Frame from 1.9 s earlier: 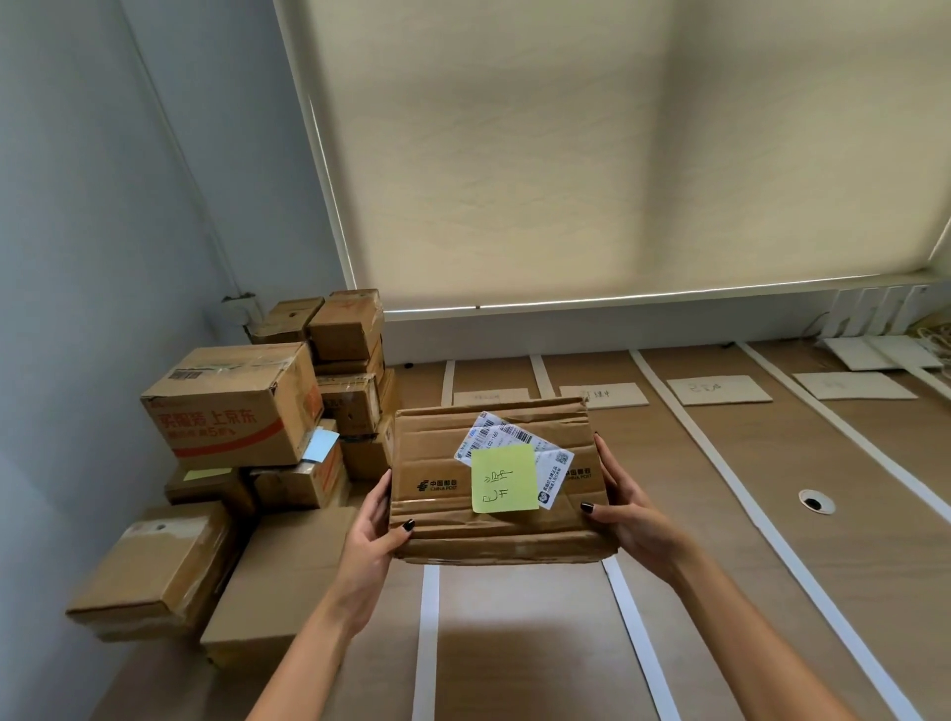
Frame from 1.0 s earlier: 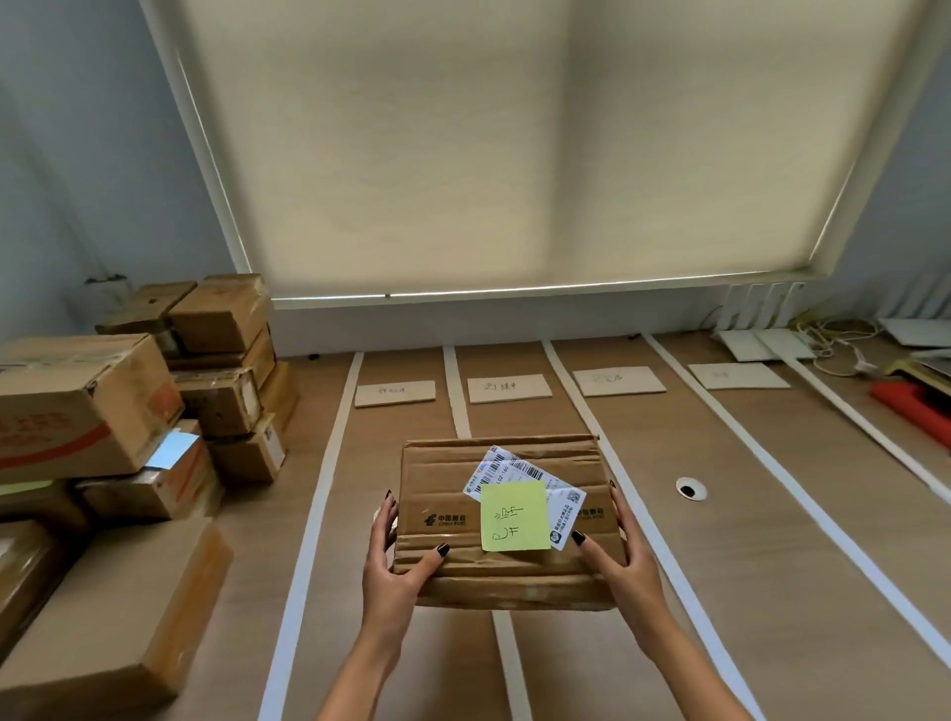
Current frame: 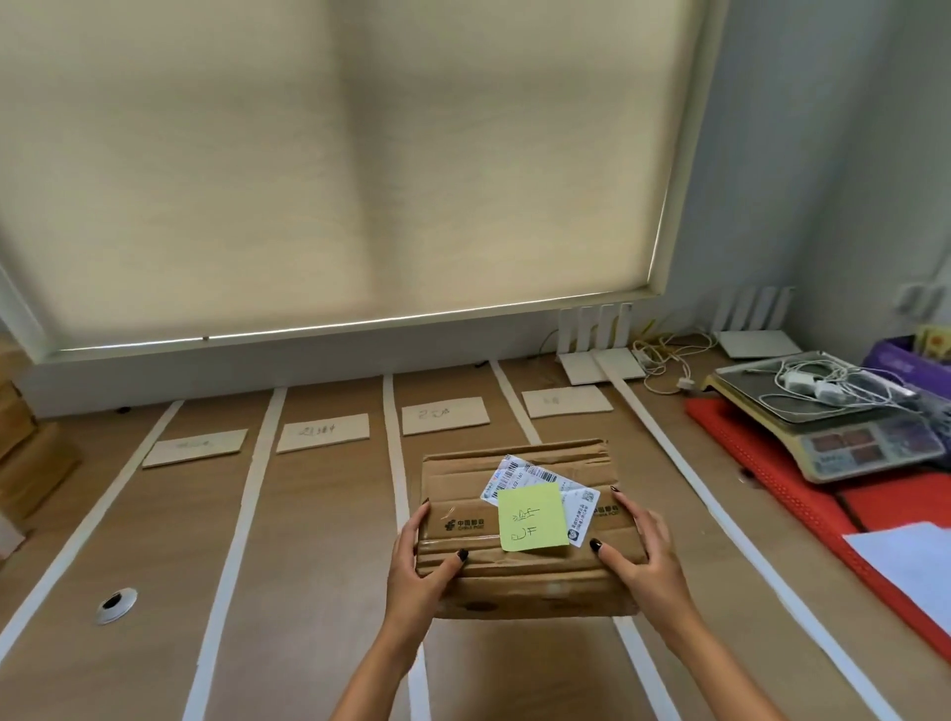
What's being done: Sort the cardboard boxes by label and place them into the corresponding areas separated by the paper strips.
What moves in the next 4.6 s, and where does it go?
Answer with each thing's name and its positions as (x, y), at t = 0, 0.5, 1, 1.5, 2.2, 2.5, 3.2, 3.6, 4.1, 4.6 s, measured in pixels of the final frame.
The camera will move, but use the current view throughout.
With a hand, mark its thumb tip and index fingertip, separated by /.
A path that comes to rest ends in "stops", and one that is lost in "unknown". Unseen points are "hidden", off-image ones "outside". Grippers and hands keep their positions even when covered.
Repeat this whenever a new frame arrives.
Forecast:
flat worn China Post box with green note: (525, 529) (629, 456) (587, 443) (587, 446) (597, 422) stops
left hand: (459, 554)/(431, 501) (606, 449)/(578, 418) (574, 428)/(551, 409) (575, 429)/(552, 408) (541, 428)/(509, 394) (477, 496)/(440, 440) outside/(140, 632) outside outside outside
right hand: (594, 546)/(609, 492) (696, 437)/(700, 403) (641, 417)/(643, 394) (641, 421)/(643, 399) (594, 427)/(602, 384) (520, 500)/(539, 436) outside/(238, 614) outside outside outside

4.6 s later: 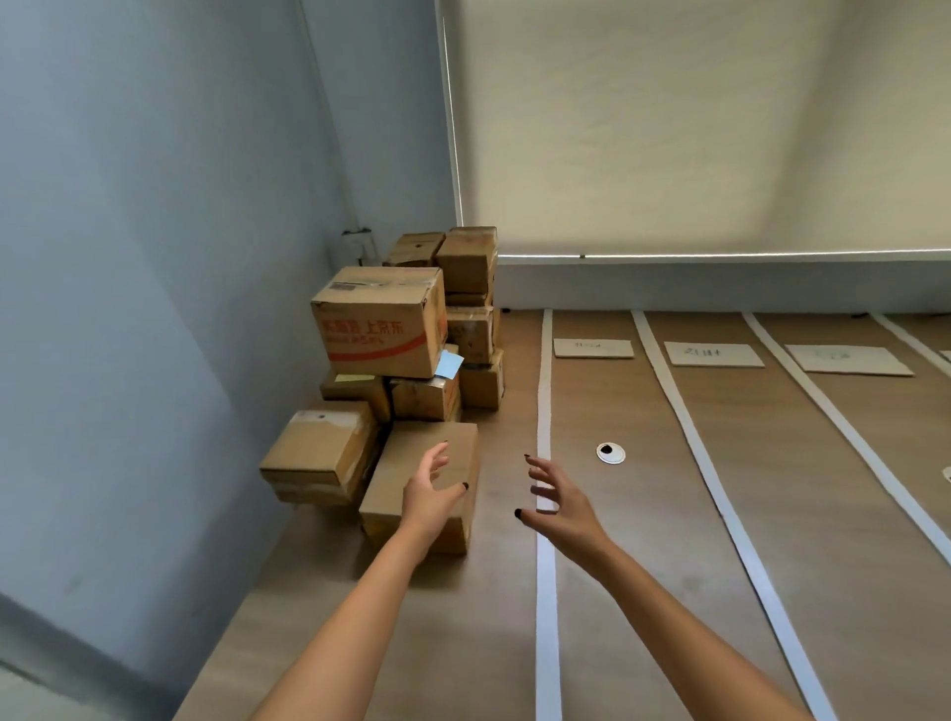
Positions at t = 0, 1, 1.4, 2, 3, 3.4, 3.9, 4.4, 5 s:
square box with green note and 186 label: (421, 483) (434, 483) (490, 464) (576, 496) (591, 445) (596, 452) (601, 468) (666, 480) outside
left hand: (463, 482)/(446, 440) (408, 481)/(382, 459) (451, 475)/(434, 440) (533, 472)/(541, 427) (554, 430)/(518, 380) (560, 471)/(529, 416) (559, 485)/(532, 452) (619, 490)/(588, 453) outside
right hand: (515, 510)/(523, 457) (446, 498)/(470, 476) (513, 492)/(532, 470) (621, 505)/(661, 489) (654, 489)/(641, 481) (680, 434)/(646, 440) (683, 470)/(682, 439) (752, 488)/(768, 440) outside

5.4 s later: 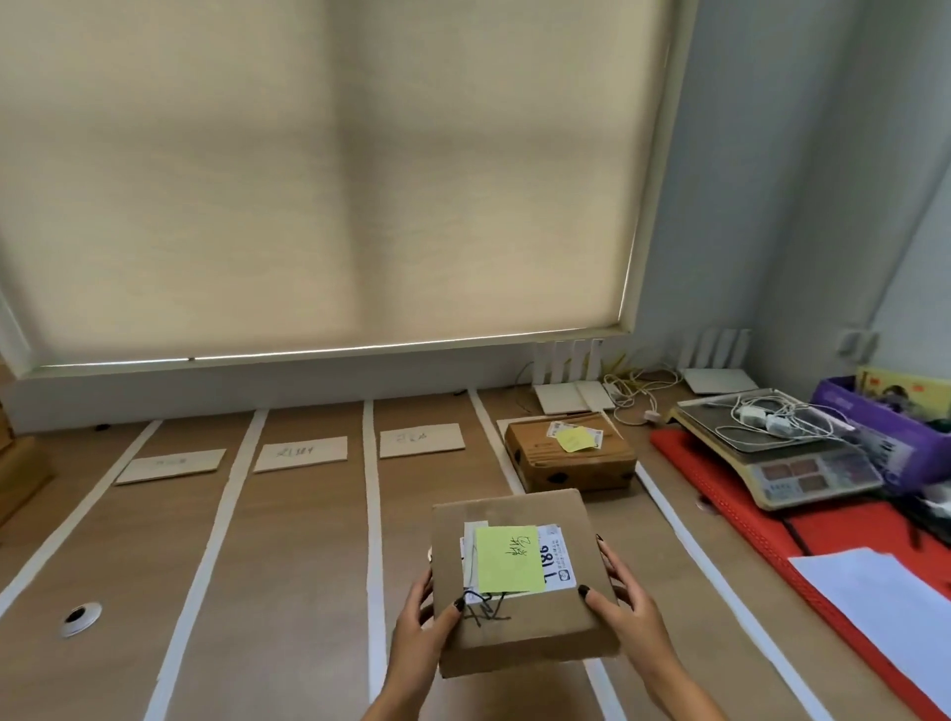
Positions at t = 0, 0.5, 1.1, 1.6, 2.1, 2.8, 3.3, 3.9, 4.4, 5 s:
square box with green note and 186 label: (522, 581) (608, 530) (590, 508) (589, 498) stops
left hand: (456, 602)/(439, 560) (578, 525)/(556, 507) (564, 507)/(544, 490) (556, 501)/(532, 472) (412, 516)/(397, 469) outside outside outside outside outside
right hand: (582, 589)/(597, 538) (666, 529)/(663, 501) (640, 504)/(640, 479) (631, 491)/(636, 453) (478, 522)/(491, 464) (120, 667)/(163, 562) outside outside outside outside

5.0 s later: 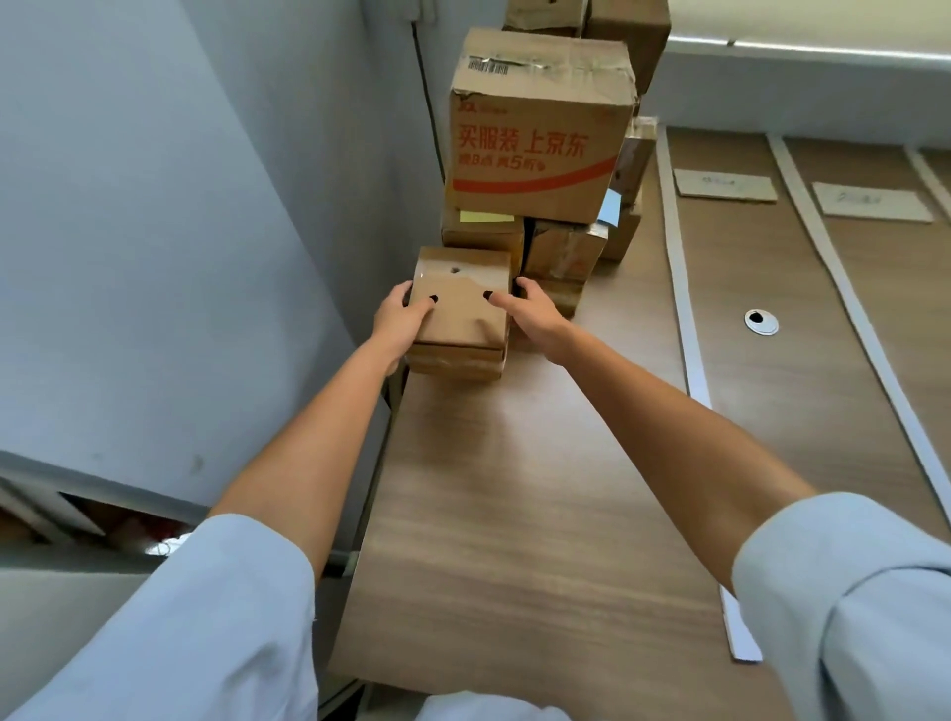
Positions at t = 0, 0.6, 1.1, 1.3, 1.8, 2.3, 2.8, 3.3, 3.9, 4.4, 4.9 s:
small box with green note and handwritten number: (461, 308) (635, 293) (912, 375) outside (922, 326) outside outside outside outside outside outside
left hand: (430, 300)/(416, 284) (580, 288)/(589, 294) (944, 351)/(933, 330) (950, 365)/outside (927, 369)/(867, 332) outside outside outside outside outside outside
right hand: (488, 292)/(518, 279) (730, 279)/(680, 295) outside outside outside outside outside outside outside outside outside

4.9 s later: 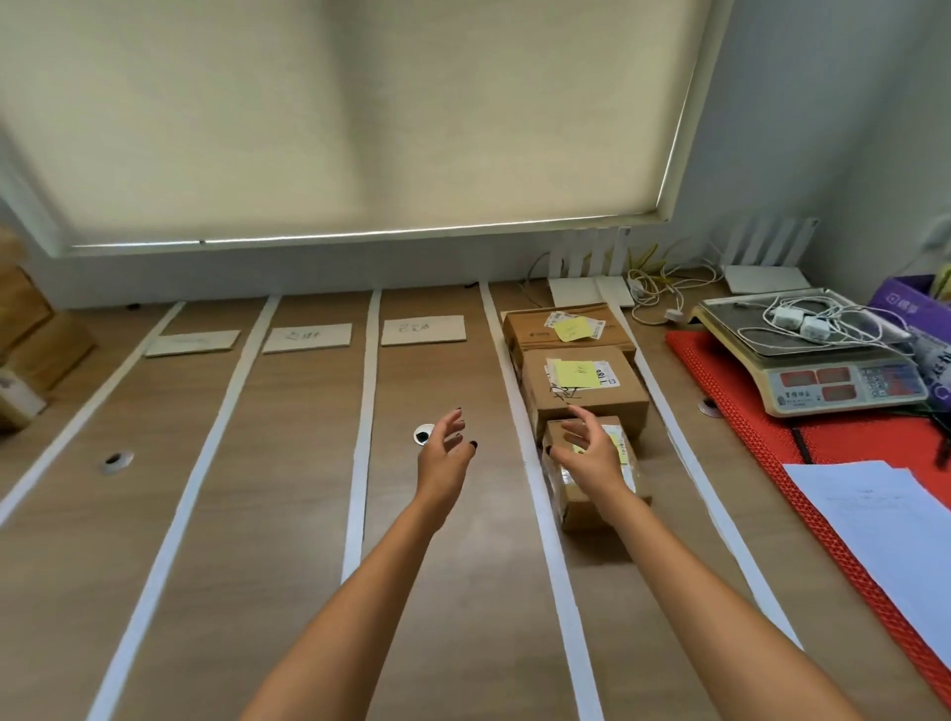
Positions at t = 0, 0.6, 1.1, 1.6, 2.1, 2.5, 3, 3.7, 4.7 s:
left hand: (468, 443)/(460, 410) (227, 473)/(210, 420) outside outside outside outside outside outside outside
right hand: (550, 449)/(567, 407) (264, 480)/(294, 414) (10, 505)/(59, 431) outside outside outside outside outside outside

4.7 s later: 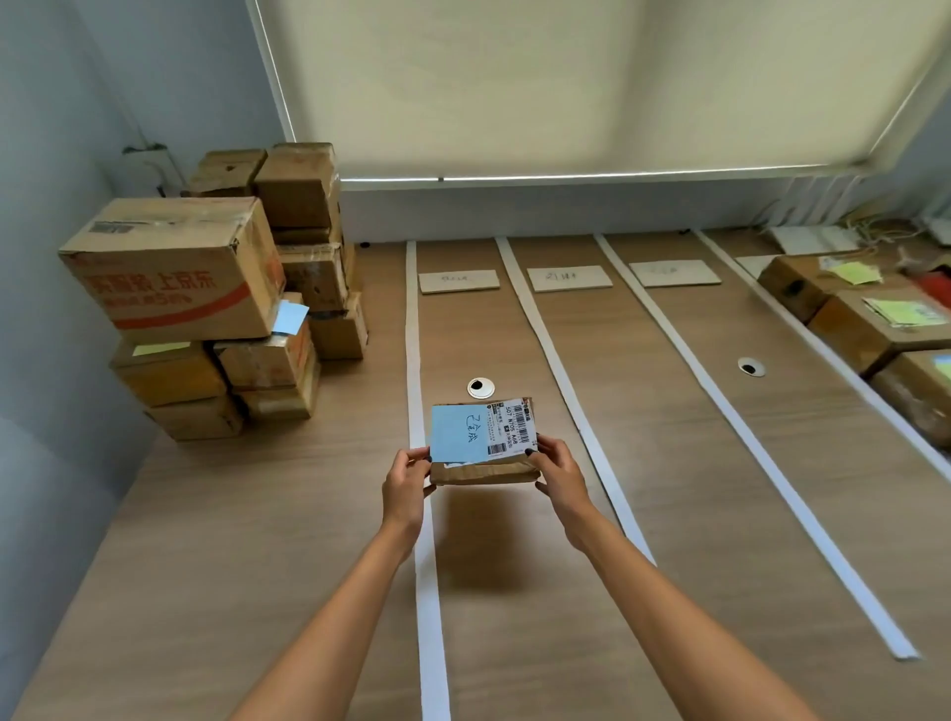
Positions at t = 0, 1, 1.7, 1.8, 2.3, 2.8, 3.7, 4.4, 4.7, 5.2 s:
small box with blue note and hole: (484, 442) (712, 313) (671, 289) stops
large JD box with red print: (175, 269) (175, 269) (175, 269) (175, 269) (175, 269) (175, 269) (175, 269) (191, 272) (203, 262) (326, 227)
left hand: (422, 462)/(435, 454) (711, 309)/(703, 301) (683, 286)/(667, 272) (683, 285)/(666, 271) (705, 282)/(685, 254) (653, 290)/(631, 244) (275, 296)/(239, 240) (69, 250)/(74, 242) (74, 235)/(117, 250) (206, 199)/(242, 218)
right hand: (531, 454)/(528, 438) (768, 304)/(758, 297) (716, 284)/(719, 270) (716, 285)/(723, 269) (739, 280)/(752, 247) (681, 280)/(699, 232) (338, 292)/(347, 228) (224, 229)/(240, 212) (243, 217)/(254, 205) (374, 252)/(408, 186)

